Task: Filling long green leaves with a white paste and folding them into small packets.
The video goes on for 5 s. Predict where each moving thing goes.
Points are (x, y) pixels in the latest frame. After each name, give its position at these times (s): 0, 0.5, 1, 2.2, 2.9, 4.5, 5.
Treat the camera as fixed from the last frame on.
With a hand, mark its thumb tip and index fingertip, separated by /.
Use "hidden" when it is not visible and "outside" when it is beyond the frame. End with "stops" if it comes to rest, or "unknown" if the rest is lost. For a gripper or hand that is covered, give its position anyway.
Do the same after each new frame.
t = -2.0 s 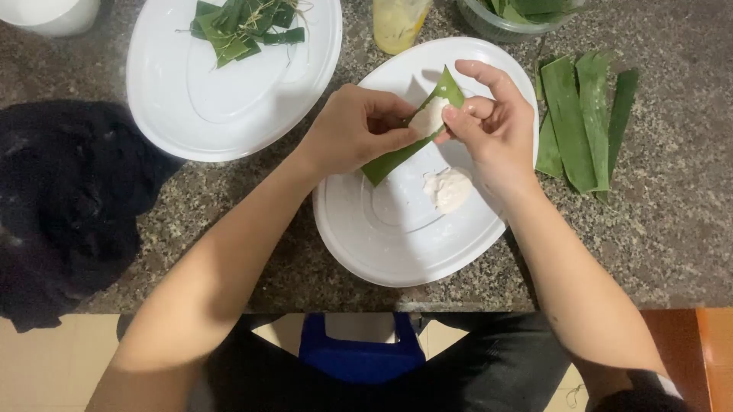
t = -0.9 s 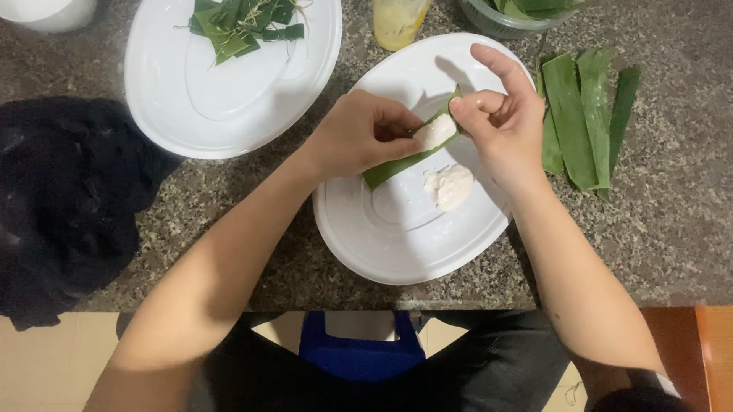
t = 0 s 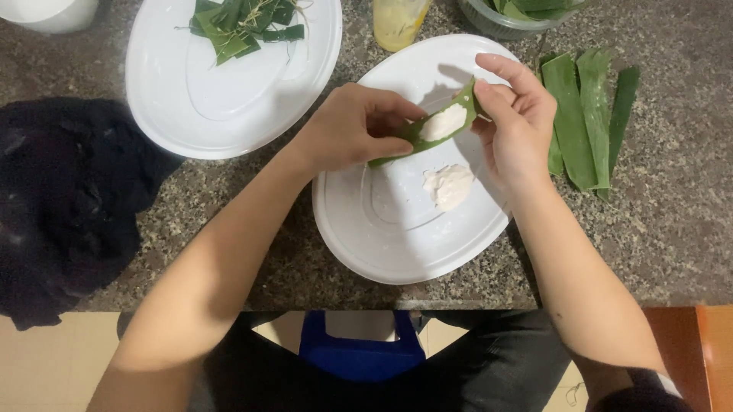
long green leaf with white paste: (429, 128) (406, 148) (415, 124) (473, 85) (495, 72) (490, 74) (477, 84)
left hand: (413, 151)/(425, 121) (411, 157)/(434, 136) (382, 72)/(401, 86) outside outside unknown
right hand: (480, 83)/(479, 63) (409, 150)/(412, 138) (421, 140)/(448, 162) (478, 79)/(484, 102) (500, 68)/(507, 95) (494, 74)/(491, 81) (483, 77)/(489, 87)

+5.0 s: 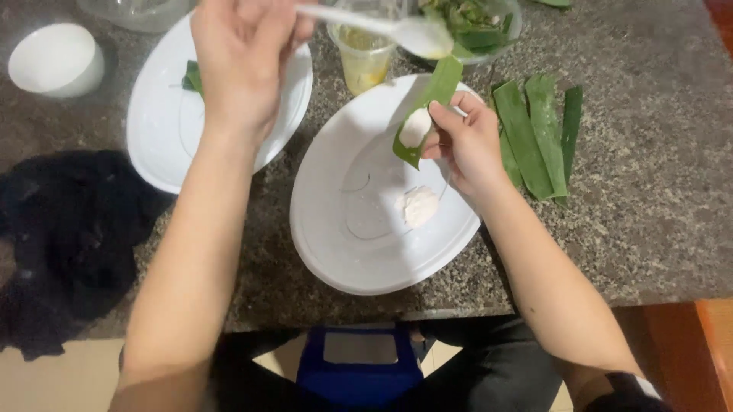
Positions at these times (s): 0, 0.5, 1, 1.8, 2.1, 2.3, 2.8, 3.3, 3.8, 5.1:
long green leaf with white paste: (427, 111) (429, 108) (432, 108) (425, 113) (423, 113) (427, 108) (440, 101) (433, 110) stops
white plastic spoon: (372, 24) (371, 106) (375, 107) (343, 90) (365, 114) (361, 113) (308, 50) outside (354, 19) (354, 29)
left hand: outside (322, 101)/(312, 86) (317, 101)/(321, 93) (290, 75)/(270, 56) (324, 98)/(311, 78) (324, 104)/(317, 88) (243, 33)/(210, 16) outside (350, 1)/(355, 3) outside/(348, 0)
right hand: (431, 105)/(437, 112) (439, 107)/(426, 96) (448, 102)/(438, 99) (435, 107)/(426, 108) (431, 111)/(423, 107) (437, 106)/(424, 102) (448, 96)/(438, 87) (441, 104)/(431, 104) stops

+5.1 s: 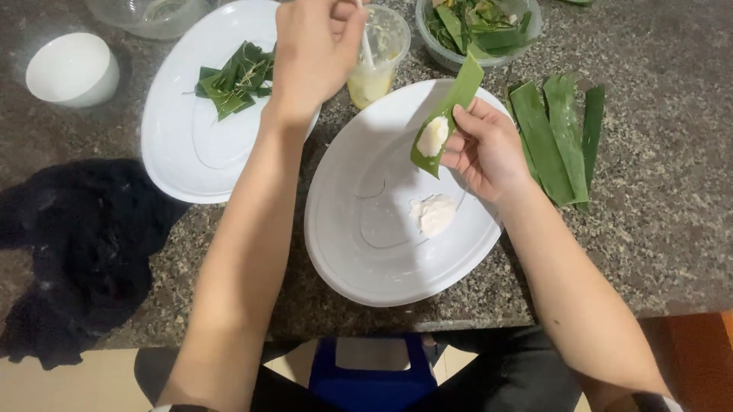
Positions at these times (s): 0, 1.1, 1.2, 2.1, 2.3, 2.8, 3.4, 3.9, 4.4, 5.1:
long green leaf with white paste: (447, 117) (448, 112) (445, 119) (448, 121) (449, 120) (425, 137) (427, 136) (421, 139) stops
white plastic spoon: (365, 40) hidden hidden (372, 120) (362, 111) hidden hidden hidden hidden hidden
right hand: (455, 113)/(444, 110) (460, 112)/(451, 112) (454, 111)/(449, 110) (458, 112)/(448, 112) (460, 111)/(450, 112) (430, 130)/(432, 138) (432, 128)/(436, 137) (427, 132)/(425, 137) (419, 141)/(407, 143) (420, 139)/(404, 138)

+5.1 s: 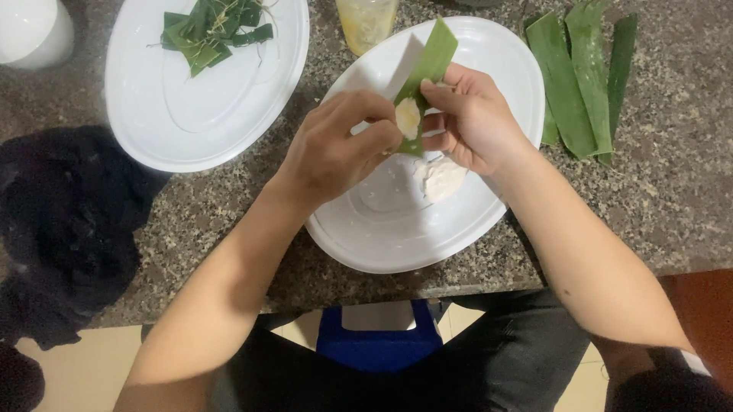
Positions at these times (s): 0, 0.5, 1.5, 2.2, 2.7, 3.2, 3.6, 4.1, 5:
long green leaf with white paste: (420, 89) (446, 70) (425, 80) (418, 90) (438, 71) (432, 70) (420, 83) stops
left hand: (406, 132)/(386, 139) (434, 236)/(446, 180) (407, 120)/(413, 125) (401, 114)/(391, 133) (437, 238)/(460, 186) (417, 172)/(427, 130) (399, 135)/(390, 125) (396, 130)/(388, 127) (401, 121)/(376, 113)
right hand: (423, 85)/(404, 85) (455, 56)/(445, 55) (430, 75)/(416, 76) (420, 85)/(403, 89) (450, 58)/(438, 62) (441, 66)/(429, 63) (428, 75)/(413, 80) (428, 74)/(414, 77) (407, 121)/(402, 83)

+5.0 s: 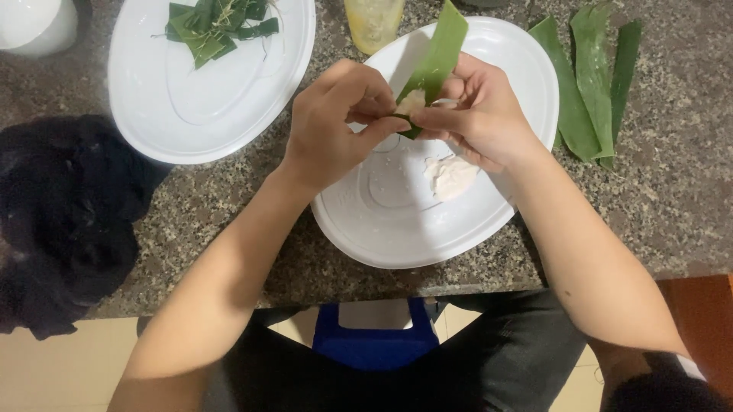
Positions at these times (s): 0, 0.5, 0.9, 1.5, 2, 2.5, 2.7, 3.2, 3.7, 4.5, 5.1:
long green leaf with white paste: (427, 76) (429, 77) (422, 87) (412, 104) (412, 107) (409, 116) (410, 130) (412, 122) (410, 122) (406, 107) (401, 91)
left hand: (408, 119)/(383, 109) (407, 125)/(400, 124) (404, 119)/(399, 119) (402, 111)/(399, 106) (402, 114)/(399, 111) (407, 121)/(395, 70) (399, 114)/(406, 114) (391, 117)/(410, 116) (404, 123)/(410, 104) (402, 104)/(402, 98) (392, 103)/(389, 92)
right hand: (413, 118)/(409, 80) (419, 110)/(410, 69) (426, 87)/(399, 78) (425, 90)/(397, 123) (402, 139)/(391, 128) (402, 148)/(387, 134) (402, 142)/(383, 130) (406, 143)/(382, 105) (400, 133)/(385, 93) (415, 95)/(415, 108) (438, 75)/(432, 44)

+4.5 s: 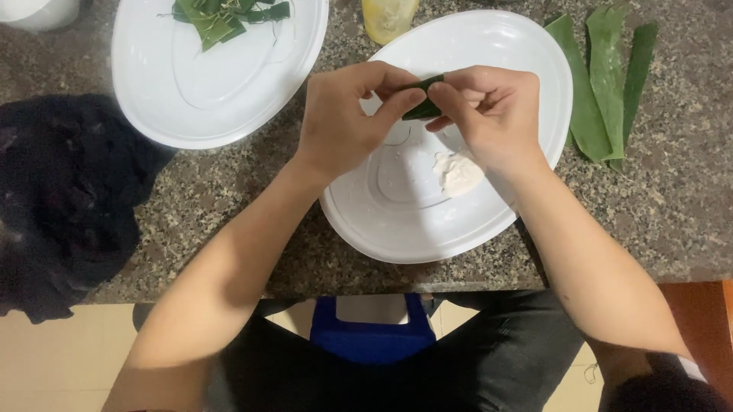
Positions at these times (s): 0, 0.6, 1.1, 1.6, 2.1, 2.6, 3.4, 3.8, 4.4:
long green leaf with white paste: (423, 97) (418, 81) (425, 96) (421, 92) (428, 85) (427, 89) (423, 92) stops
left hand: (420, 95)/(420, 88) (409, 93)/(405, 82) (414, 106)/(419, 93) (411, 91)/(412, 87) (418, 100)/(421, 88) (415, 96)/(415, 90) (421, 104)/(411, 97) (414, 102)/(414, 92) (425, 112)/(414, 83)
right hand: (433, 86)/(431, 100) (458, 66)/(453, 33) (423, 96)/(427, 97) (431, 90)/(429, 103) (439, 80)/(429, 110) (421, 97)/(425, 87) (427, 89)/(429, 110) (429, 90)/(430, 114) (428, 91)/(437, 110)

